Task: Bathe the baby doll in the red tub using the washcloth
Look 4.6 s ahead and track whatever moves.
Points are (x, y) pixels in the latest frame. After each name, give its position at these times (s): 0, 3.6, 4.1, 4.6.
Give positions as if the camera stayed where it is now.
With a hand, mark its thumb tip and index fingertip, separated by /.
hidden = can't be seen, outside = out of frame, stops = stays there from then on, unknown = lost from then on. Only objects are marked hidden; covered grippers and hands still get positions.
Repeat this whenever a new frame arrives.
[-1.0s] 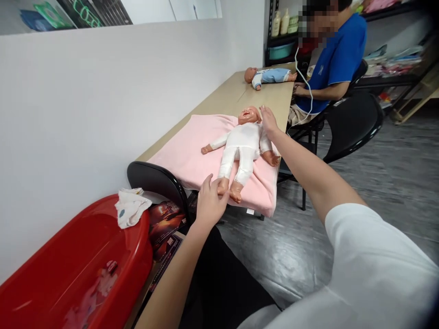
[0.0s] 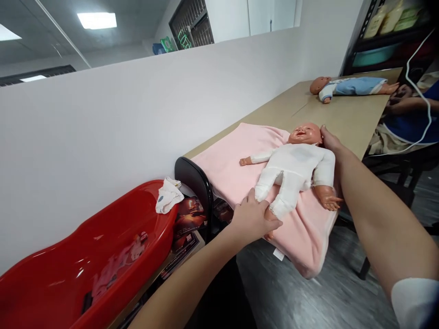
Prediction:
baby doll in white bodysuit: (296, 166) hidden (100, 274) (100, 278)

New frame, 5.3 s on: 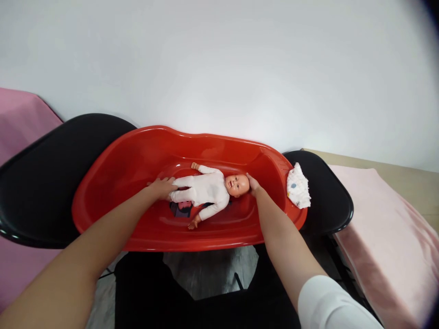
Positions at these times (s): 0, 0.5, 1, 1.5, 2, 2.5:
white washcloth: (298, 186) (298, 186) (299, 180) (246, 161) (239, 175) (240, 178)

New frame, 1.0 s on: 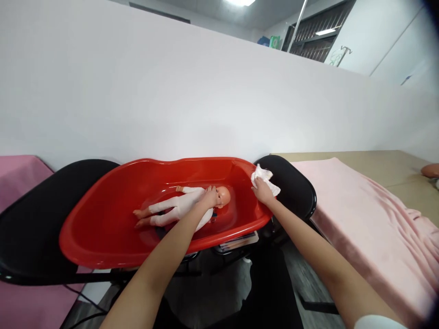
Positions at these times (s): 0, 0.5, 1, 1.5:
white washcloth: (265, 179) (219, 174) (214, 186) (216, 189)
right hand: (251, 188)/(250, 182) (219, 175)/(216, 175) (213, 189)/(216, 193) (212, 191)/(214, 193)

